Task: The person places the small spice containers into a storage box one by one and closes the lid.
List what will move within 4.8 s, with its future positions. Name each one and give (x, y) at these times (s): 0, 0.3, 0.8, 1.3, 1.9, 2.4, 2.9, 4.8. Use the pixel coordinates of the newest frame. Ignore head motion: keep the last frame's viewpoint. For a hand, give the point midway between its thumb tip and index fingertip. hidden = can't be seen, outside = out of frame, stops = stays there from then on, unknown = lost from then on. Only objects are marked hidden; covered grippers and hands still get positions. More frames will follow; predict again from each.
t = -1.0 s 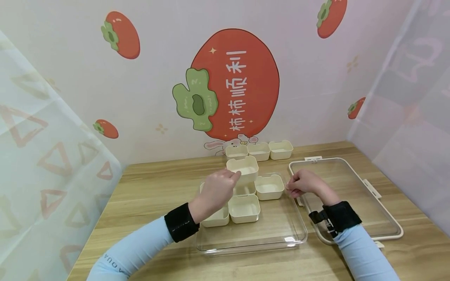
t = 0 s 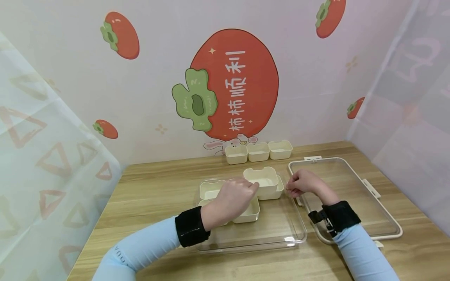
small cream spice container: (261, 180) (267, 185) (273, 189) (276, 196) (277, 201) (276, 202) stops
left hand: (245, 191) (252, 194) (258, 200) (263, 206) (262, 211) (261, 214) (262, 215) (262, 218)

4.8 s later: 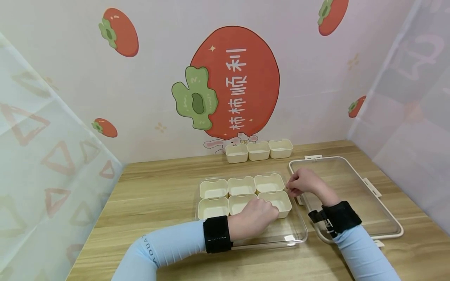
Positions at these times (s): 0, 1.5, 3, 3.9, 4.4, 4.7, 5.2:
left hand: (263, 218) (254, 194) (237, 155) (233, 152) stops

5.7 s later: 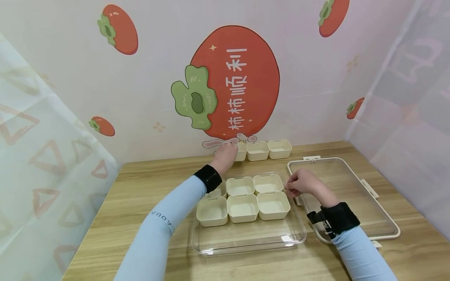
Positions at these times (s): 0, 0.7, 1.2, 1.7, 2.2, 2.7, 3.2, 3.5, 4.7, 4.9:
small cream spice container: (238, 151) (242, 152) (246, 154) (248, 159) (247, 165) (244, 172) (239, 182) (237, 188) (230, 207) (229, 210)
left hand: (230, 152) (234, 155) (235, 157) (236, 165) (234, 174) (229, 184) (224, 194) (221, 199) (214, 221) (214, 225)

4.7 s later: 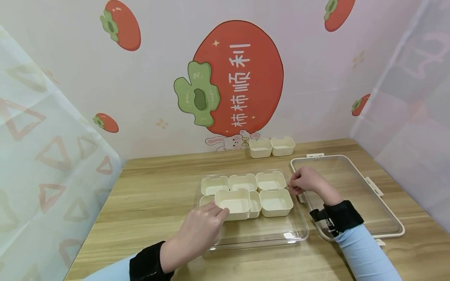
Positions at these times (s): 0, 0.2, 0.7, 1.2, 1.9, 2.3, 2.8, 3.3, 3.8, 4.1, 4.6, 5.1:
small cream spice container: (233, 204) (232, 207) (230, 216) (221, 222) (216, 228) stops
left hand: (216, 218) (217, 222) (214, 229) (206, 237) (197, 245) (195, 248) (195, 249) (196, 249) (196, 249) (197, 249) (197, 245) (198, 243)

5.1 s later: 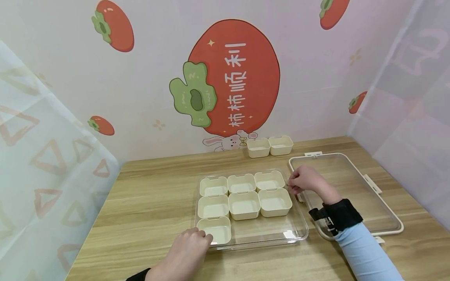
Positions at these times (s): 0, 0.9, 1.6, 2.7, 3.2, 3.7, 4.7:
left hand: (197, 246) (208, 232) (230, 194) (241, 160) (247, 149) (253, 144) (252, 150)

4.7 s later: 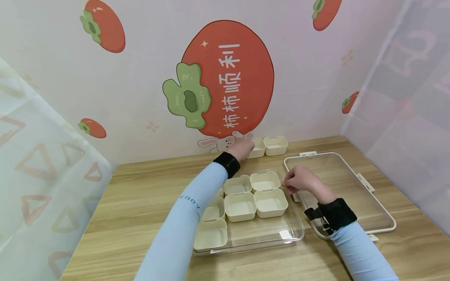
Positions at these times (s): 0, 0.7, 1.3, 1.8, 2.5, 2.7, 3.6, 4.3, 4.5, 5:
small cream spice container: (257, 148) (256, 148) (257, 147) (257, 145) (259, 149) (259, 151) (254, 160) (245, 166) (243, 170) (240, 181)
left hand: (247, 151) (245, 151) (247, 144) (248, 144) (247, 153) (248, 156) (240, 167) (231, 177) (229, 181) (226, 191)

